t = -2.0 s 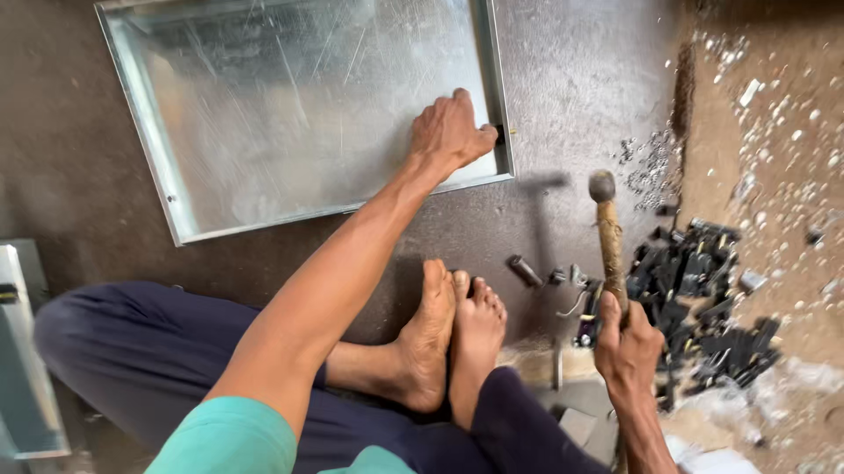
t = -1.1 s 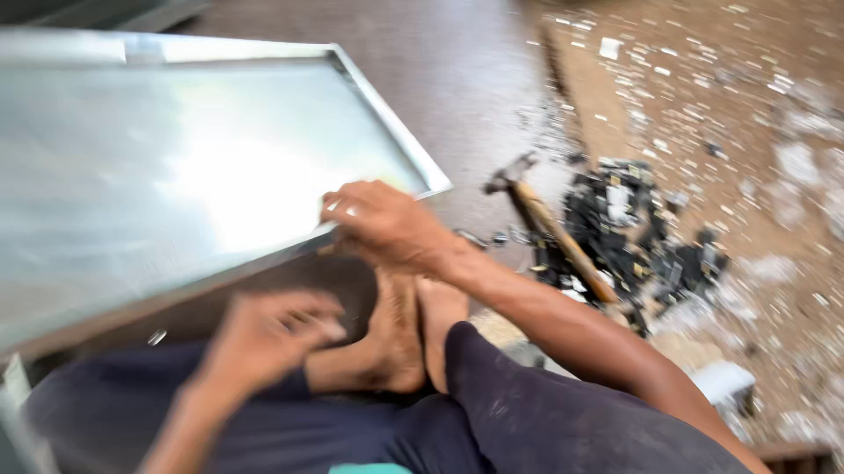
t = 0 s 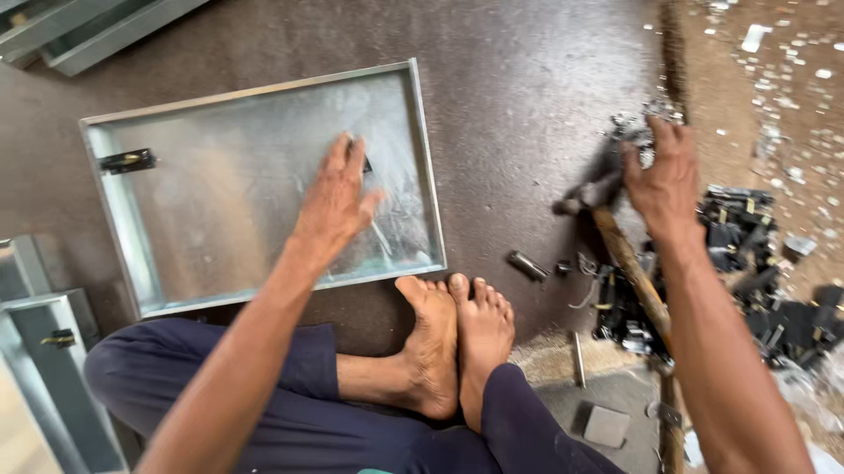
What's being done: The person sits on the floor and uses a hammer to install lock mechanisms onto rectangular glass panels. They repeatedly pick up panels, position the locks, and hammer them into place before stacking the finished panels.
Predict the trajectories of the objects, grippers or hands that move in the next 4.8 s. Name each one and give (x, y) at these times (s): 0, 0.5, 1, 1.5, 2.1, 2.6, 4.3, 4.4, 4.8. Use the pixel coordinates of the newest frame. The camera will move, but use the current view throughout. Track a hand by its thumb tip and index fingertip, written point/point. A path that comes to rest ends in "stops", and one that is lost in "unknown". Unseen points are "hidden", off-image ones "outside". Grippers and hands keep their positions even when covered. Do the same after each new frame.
wooden-handled hammer: (626, 263) (626, 263) (626, 263) (626, 263) (626, 263) (616, 269) (682, 227) (655, 227) (587, 189)
black latch with brass bolt: (365, 163) (348, 123) (357, 121) (389, 103) (398, 104) (417, 100) (415, 108) stops
thin steel punch: (578, 359) (578, 359) (578, 359) (578, 359) (578, 359) (578, 359) (561, 266) (497, 139) (425, 76)
left hand: (372, 190)/(363, 149) (342, 143)/(337, 125) (359, 136)/(355, 101) (389, 129)/(385, 113) (400, 126)/(393, 109) (417, 125)/(410, 107) (548, 283)/(555, 284) (487, 175)/(505, 159) (431, 87)/(440, 75)
right hand: (622, 145)/(647, 123) (645, 147)/(647, 149) (619, 145)/(614, 140) (443, 106)/(437, 86) (423, 123)/(436, 131) (600, 294)/(639, 273) (661, 274)/(644, 304) (640, 280)/(627, 307) (584, 245)/(575, 273)

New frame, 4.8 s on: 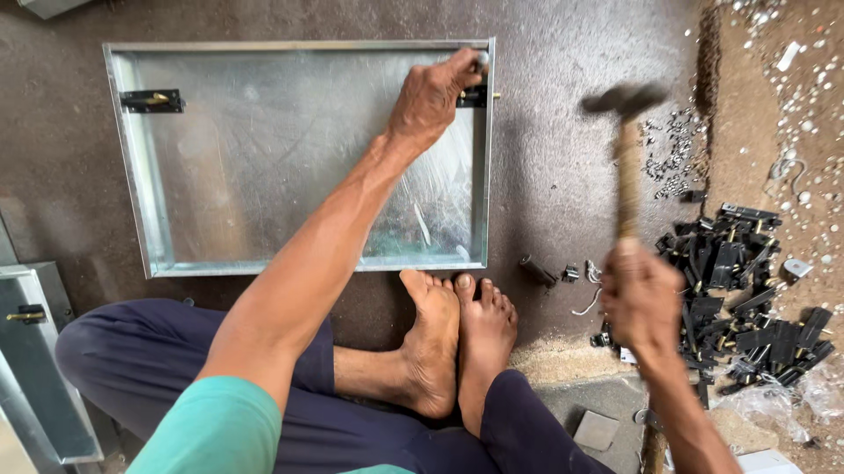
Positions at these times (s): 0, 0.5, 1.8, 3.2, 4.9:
wooden-handled hammer: (628, 191) (614, 129) (608, 183) (682, 328) (526, 149)
black latch with brass bolt: (471, 96) (471, 96) (471, 96) (471, 96) (477, 69)
thin steel punch: (481, 62) (480, 77) (634, 344) stops
thick dark cylindrical punch: (538, 271) (538, 271) (482, 62) (577, 273) (577, 273)
left hand: (476, 73)/(487, 61) (477, 83)/(483, 76) (477, 70)/(484, 46) (398, 214)/(395, 199) (459, 63)/(432, 22)
right hand: (625, 249)/(610, 276) (594, 200)/(587, 229) (620, 235)/(606, 266) (574, 186)/(579, 182) (537, 217)/(526, 229)

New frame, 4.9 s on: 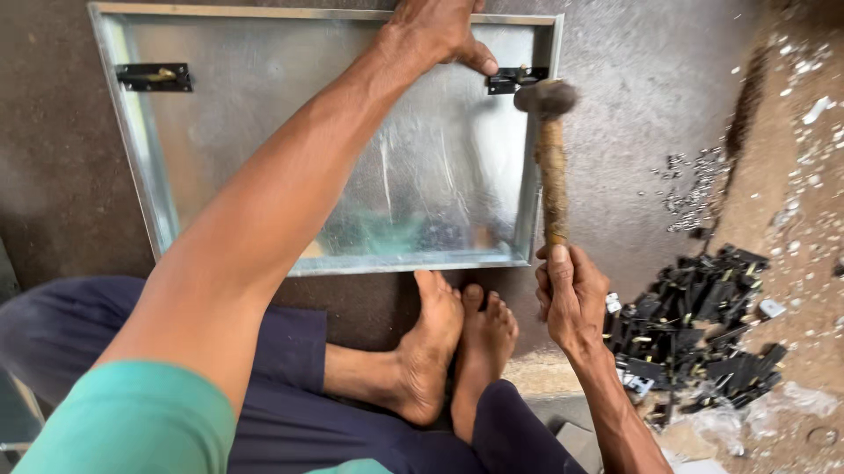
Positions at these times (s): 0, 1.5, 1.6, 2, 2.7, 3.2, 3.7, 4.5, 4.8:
wooden-handled hammer: (553, 178) (569, 213) (636, 235) outside (711, 279) outside (591, 176) (547, 202) (662, 277)
black latch with brass bolt: (514, 80) hidden hidden (546, 75) stops
thin steel punch: (589, 357) (589, 357) (589, 357) (589, 357) (508, 69) (530, 73) outside outside (501, 16)
right hand: (556, 250)/(538, 257) (568, 268)/(555, 288) (614, 294)/(592, 310) (770, 366)/(719, 358) (666, 330)/(636, 340) (684, 288)/(638, 298) (592, 239)/(574, 268) (561, 263)/(556, 271) (650, 326)/(639, 335)

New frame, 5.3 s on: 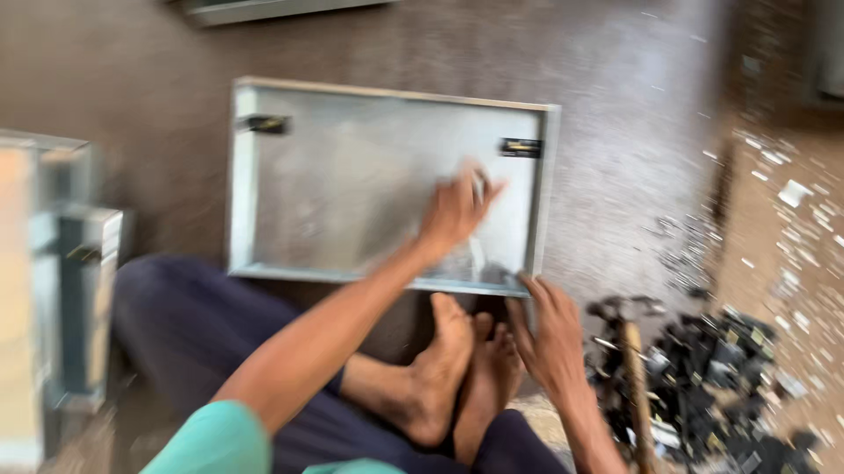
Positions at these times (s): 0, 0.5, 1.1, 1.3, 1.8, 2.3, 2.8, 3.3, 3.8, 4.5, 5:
rectangular shiny metal tray panel: (389, 187) (231, 214) (3, 298) stops
rectangular shiny metal tray panel: hidden hidden hidden hidden outside outside outside (441, 29) (361, 184) (410, 147) (410, 147)
black latch with brass bolt: (520, 147) (362, 197) (86, 241) stops
thin steel punch: (480, 182) hidden hidden hidden (140, 336) (393, 243) hidden hidden hidden hidden hidden
left hand: (499, 199)/(484, 199) (243, 296)/(245, 270) (5, 360)/outside (96, 372)/(76, 359) (191, 303)/(192, 292) (406, 234)/(410, 226) (429, 228)/(429, 227) (490, 161)/(496, 130) (327, 257)/(350, 259) (447, 256)/(434, 246) (413, 268)/(407, 245)
right hand: (520, 313)/(531, 289) (405, 327)/(395, 304) (413, 290)/(404, 280) (412, 278)/(402, 267) (365, 216)/(353, 202) outside outside (401, 103)/(383, 78) (435, 291)/(425, 263) (674, 308)/(682, 313) (404, 182)/(413, 167)

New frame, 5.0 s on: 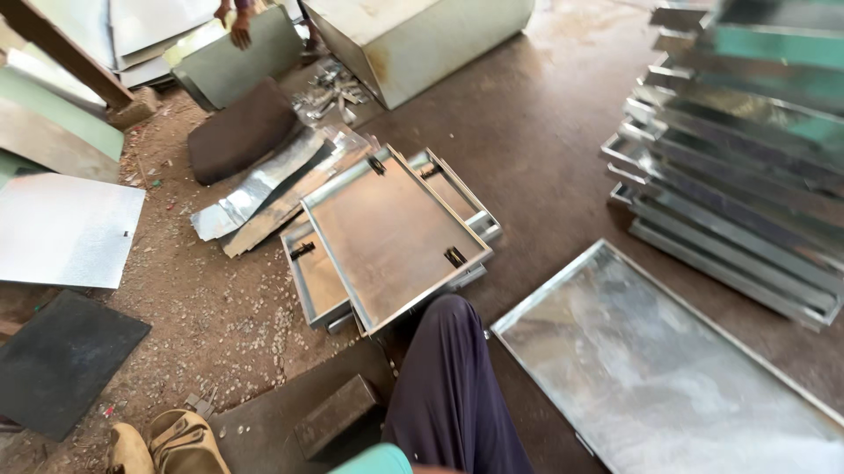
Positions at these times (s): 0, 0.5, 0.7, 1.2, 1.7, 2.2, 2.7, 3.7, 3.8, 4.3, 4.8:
black latch with brass bolt: hidden (631, 386) (633, 382) (660, 425) (691, 447) (697, 449) (726, 462) (732, 466) (735, 473) (734, 455) (787, 473)
left hand: (587, 431)/(592, 410) (638, 450)/(649, 420) (632, 460)/(624, 436) (639, 422)/(653, 408) (666, 443)/(680, 442) (664, 449)/(674, 438) (688, 460)/(696, 447) outside/(692, 457) outside/(691, 458) (704, 468)/(695, 461) outside
right hand: (633, 359)/(645, 355) outside outside outside outside outside/(750, 462) outside outside outside outside outside

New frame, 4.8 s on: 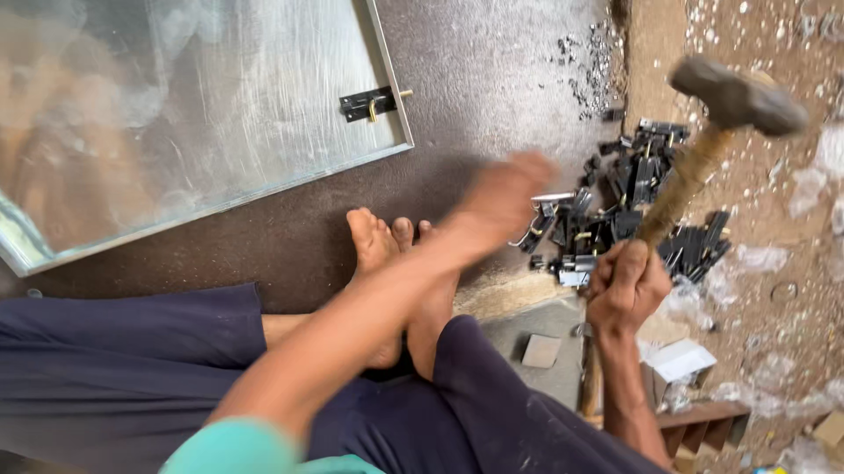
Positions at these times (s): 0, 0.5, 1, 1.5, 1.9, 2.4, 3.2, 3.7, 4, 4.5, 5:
wooden-handled hammer: (686, 178) (626, 199) (699, 153) (473, 154) (598, 204) (531, 193) (590, 155) (696, 159) (475, 186) (565, 265) (565, 265)
black latch with brass bolt: (368, 104) (368, 104) (368, 104) (368, 104) (368, 104) (368, 104) (368, 104) (368, 104) (368, 104) (414, 111) (394, 116)
thin steel punch: (554, 198) (411, 89) (388, 83) (386, 95) (560, 113) stops
thick dark cylindrical punch: (508, 226) (508, 226) (508, 226) (474, 182) (435, 132) (364, 41) (406, 98) (398, 76) (379, 73) (541, 263) (541, 263)
left hand: (513, 183)/(533, 173) (436, 99)/(447, 85) (392, 93)/(396, 76) (391, 84)/(393, 70) (507, 227)/(506, 190) (362, 67)/(374, 37) (385, 91)/(405, 75) (392, 89)/(398, 66) (382, 88)/(389, 68) (406, 138)/(386, 107) (392, 178)/(358, 114)
right hand: (636, 247)/(606, 264) (603, 262)/(584, 281) (587, 212)/(559, 220) (507, 210)/(509, 237) (592, 253)/(579, 281) (533, 245)/(525, 270) (578, 236)/(554, 248) (583, 217)/(555, 214) (497, 234)/(500, 240) (615, 135)/(616, 136) (618, 85)/(615, 97)

